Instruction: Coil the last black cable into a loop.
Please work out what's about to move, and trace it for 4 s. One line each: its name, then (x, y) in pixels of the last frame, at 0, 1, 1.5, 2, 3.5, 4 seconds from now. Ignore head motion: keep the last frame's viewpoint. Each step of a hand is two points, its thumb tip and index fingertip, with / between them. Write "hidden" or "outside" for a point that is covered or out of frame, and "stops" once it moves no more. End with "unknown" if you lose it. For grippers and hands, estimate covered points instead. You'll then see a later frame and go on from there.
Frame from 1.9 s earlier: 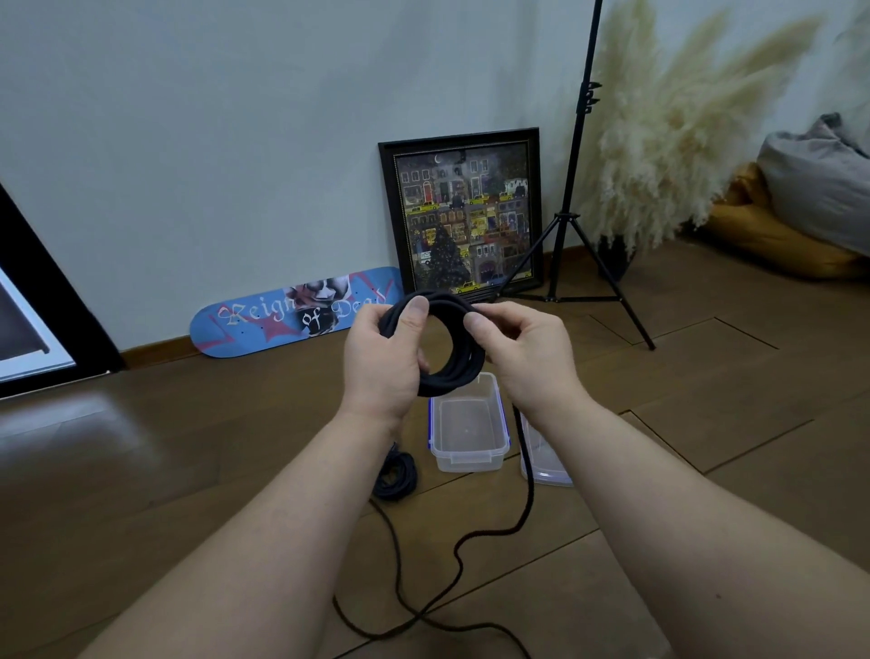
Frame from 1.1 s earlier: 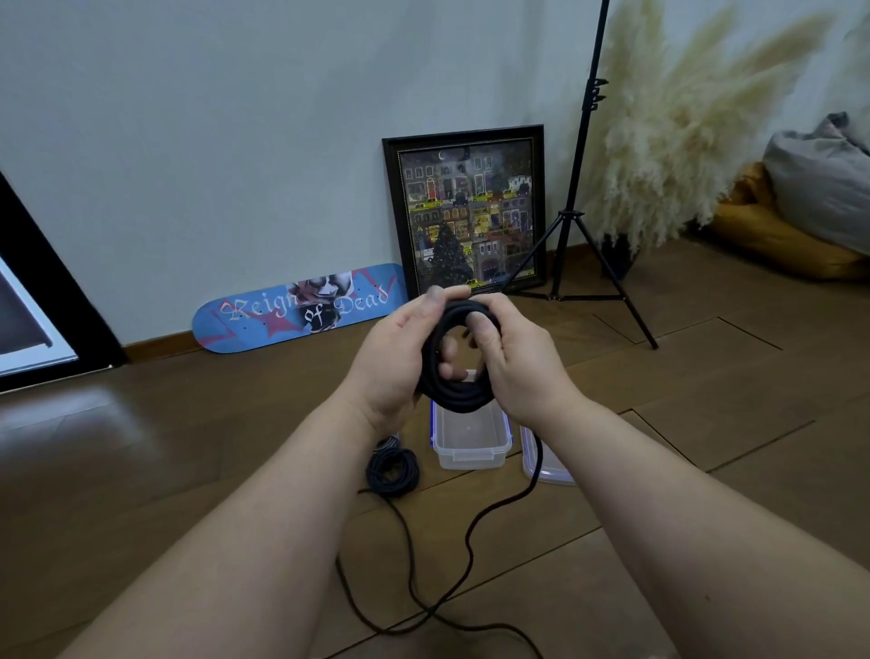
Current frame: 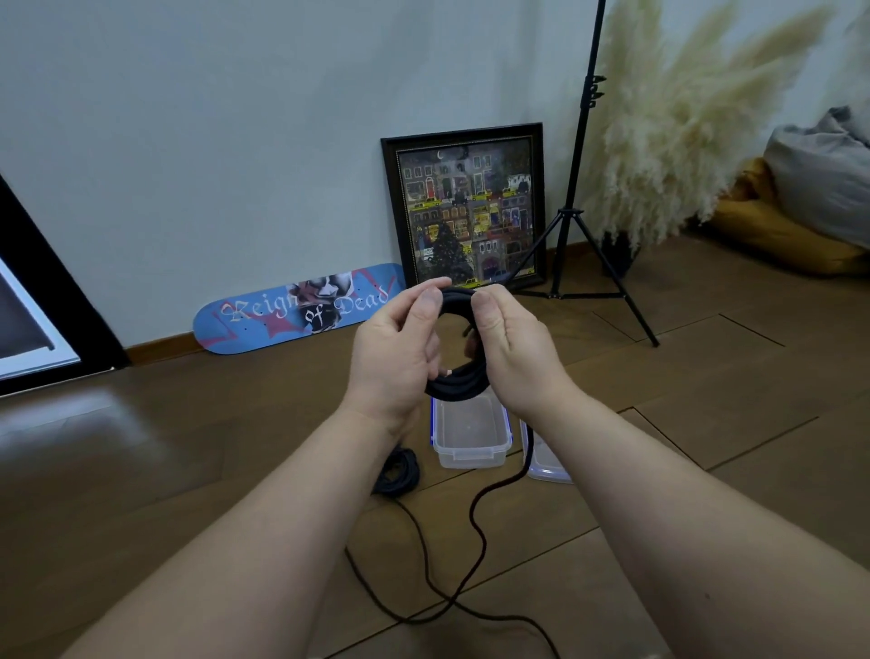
long black cable: (454, 348) (348, 334) (452, 362) (433, 354) (451, 359) (440, 344)
left hand: (433, 291)/(454, 282) (310, 290)/(319, 285) (416, 302)/(436, 296) (392, 301)/(417, 301) (433, 303)/(442, 307) (412, 290)/(422, 292)
right hand: (475, 289)/(459, 310) (460, 384)/(439, 388) (442, 335)/(421, 341) (451, 325)/(452, 319) (473, 311)/(476, 317) (470, 316)/(463, 294)

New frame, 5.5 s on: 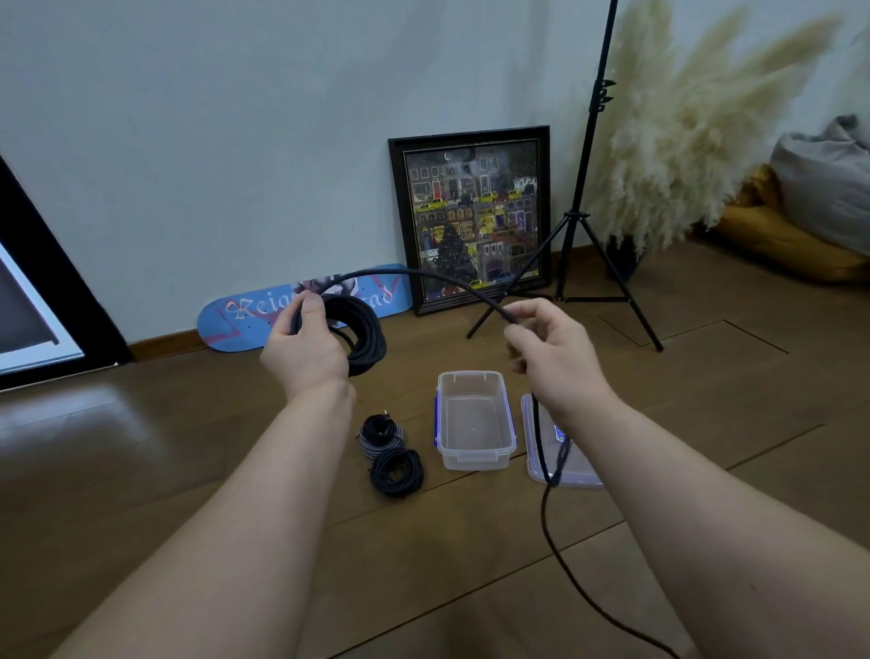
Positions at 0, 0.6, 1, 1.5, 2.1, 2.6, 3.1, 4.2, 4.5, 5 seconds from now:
long black cable: (351, 334) (358, 334) (363, 338) (385, 340) (403, 346) (457, 366) (449, 353) (425, 345) (441, 345) (435, 351)
left hand: (314, 291)/(316, 289) (329, 291)/(329, 283) (336, 294)/(338, 287) (371, 298)/(373, 288) (389, 304)/(391, 291) (432, 311)/(454, 307) (410, 299)/(432, 301) (386, 287)/(410, 296) (407, 289)/(430, 295) (400, 287)/(418, 290)
right hand: (510, 325)/(498, 314) (486, 321)/(468, 307) (497, 317)/(482, 311) (462, 372)/(446, 384) (474, 371)/(462, 379) (459, 332)/(446, 330) (500, 314)/(487, 311) (472, 326)/(469, 325) (481, 305)/(474, 310) (409, 391)/(428, 276)

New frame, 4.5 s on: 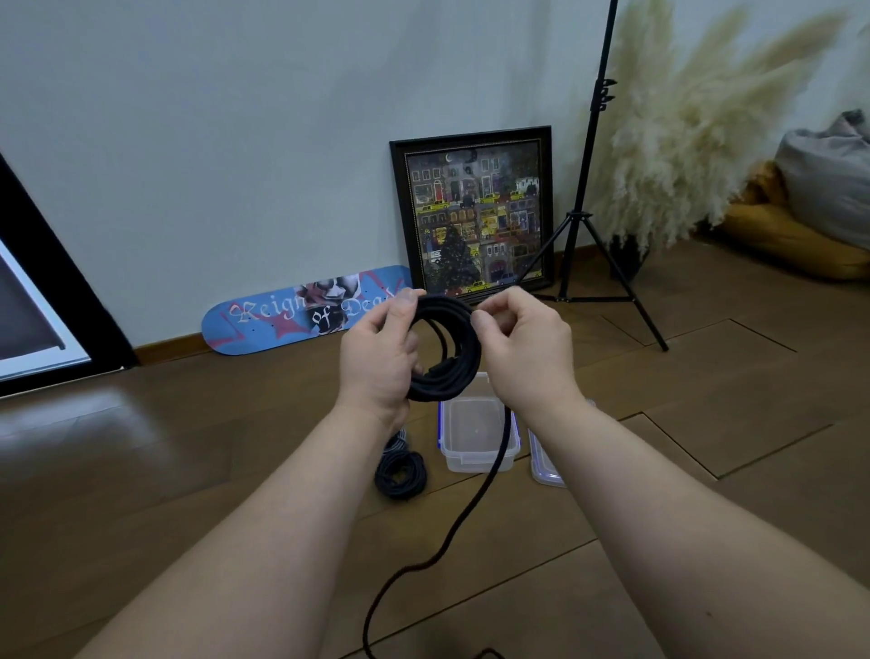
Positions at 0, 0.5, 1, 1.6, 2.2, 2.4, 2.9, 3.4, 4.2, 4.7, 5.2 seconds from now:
long black cable: (440, 349) (434, 355) (430, 348) (436, 347) (449, 356) (449, 354) (451, 342) (466, 344) (465, 346) (460, 354) (365, 333)
left hand: (405, 294)/(429, 299) (399, 291)/(418, 294) (396, 294)/(416, 304) (397, 290)/(419, 300) (423, 296)/(438, 303) (426, 293)/(438, 302) (416, 280)/(431, 284) (434, 285)/(448, 321) (444, 292)/(447, 312) (439, 303)/(433, 299) (331, 290)/(320, 297)
right hand: (480, 309)/(474, 314) (409, 396)/(427, 280) (400, 382)/(431, 306) (472, 310)/(472, 322) (465, 309)/(478, 325) (471, 312)/(476, 318) (481, 289)/(458, 314) (487, 282)/(481, 302) (495, 279)/(472, 321) (487, 293)/(461, 344) (520, 333)/(517, 334)

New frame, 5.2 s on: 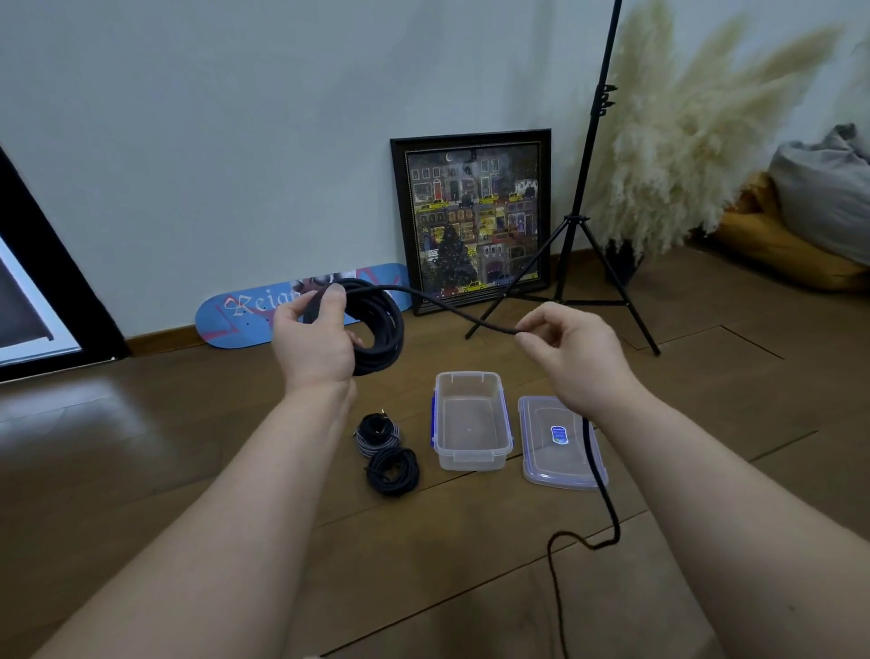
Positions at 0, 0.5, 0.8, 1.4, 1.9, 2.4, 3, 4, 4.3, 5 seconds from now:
long black cable: (364, 327) (436, 353) (450, 365) (435, 347) (439, 348) (446, 344) (462, 350) (445, 346) (459, 351) (448, 339)
left hand: (332, 284)/(320, 291) (423, 304)/(411, 300) (433, 296)/(433, 314) (421, 294)/(411, 296) (440, 305)/(418, 295) (427, 293)/(420, 294) (454, 301)/(448, 308) (419, 290)/(427, 311) (447, 297)/(444, 314) (420, 276)/(425, 314)
right hand: (518, 331)/(515, 332) (448, 313)/(446, 333) (444, 307)/(457, 313) (465, 323)/(463, 321) (463, 305)/(463, 318) (469, 295)/(477, 313) (471, 290)/(467, 312) (496, 299)/(506, 319) (498, 289)/(508, 326) (492, 293)/(500, 312)

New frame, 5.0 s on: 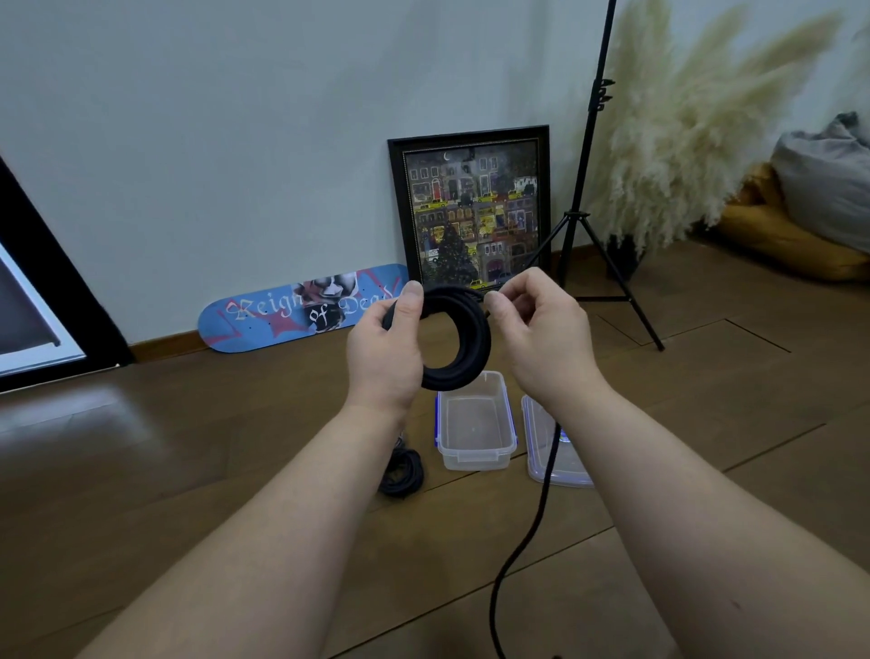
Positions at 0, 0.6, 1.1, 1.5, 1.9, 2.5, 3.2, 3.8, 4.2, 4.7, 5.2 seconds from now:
long black cable: (446, 340) (444, 324) (454, 368) (452, 326) (462, 348) (457, 342) (401, 326) (429, 331) (444, 333) (456, 373) (367, 329)
left hand: (416, 278)/(422, 315) (403, 272)/(420, 305) (452, 290)/(461, 332) (415, 258)/(429, 312) (435, 290)/(462, 285) (433, 288)/(444, 286) (356, 270)/(377, 281) (384, 276)/(407, 287) (415, 284)/(419, 280) (449, 307)/(460, 326) (328, 285)/(328, 293)
right hand: (488, 292)/(498, 312) (494, 286)/(463, 298) (461, 311)/(451, 322) (496, 277)/(463, 292) (479, 288)/(462, 315) (490, 293)/(460, 298) (472, 311)/(462, 352) (466, 296)/(440, 296) (484, 293)/(465, 293) (459, 312)/(447, 318) (494, 366)/(486, 350)

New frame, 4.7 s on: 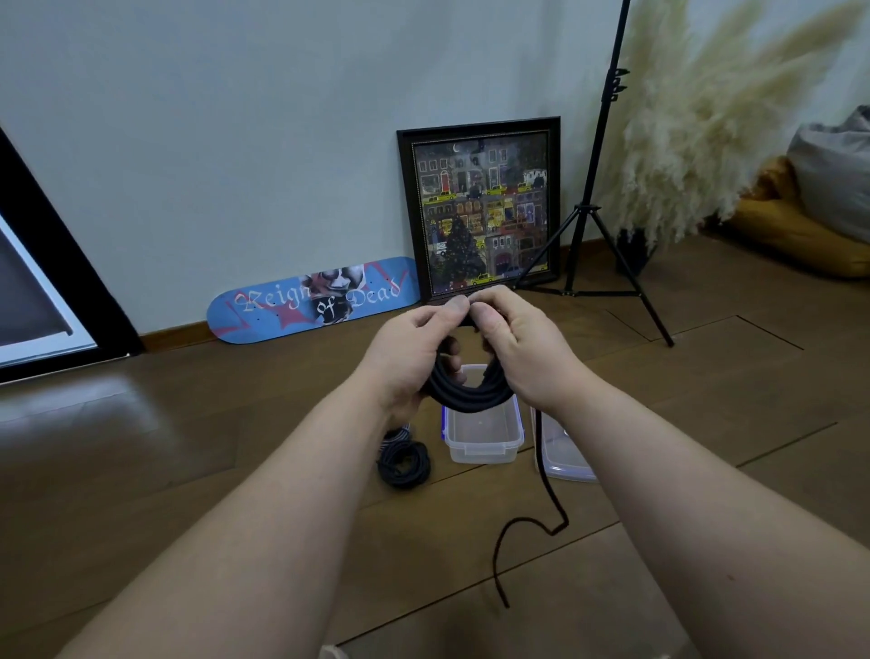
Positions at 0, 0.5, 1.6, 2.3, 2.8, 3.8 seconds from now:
long black cable: (469, 364) (380, 320) (456, 366) (462, 365) (475, 378) (448, 356)
left hand: (463, 297)/(473, 317) (341, 275)/(341, 283) (437, 305)/(434, 315) (428, 308)/(447, 330) (464, 307)/(481, 334) (427, 291)/(444, 307)
right hand: (473, 302)/(460, 309) (507, 358)/(498, 342) (433, 354)/(468, 339) (459, 323)/(481, 358) (481, 306)/(487, 318) (441, 422)/(439, 282)

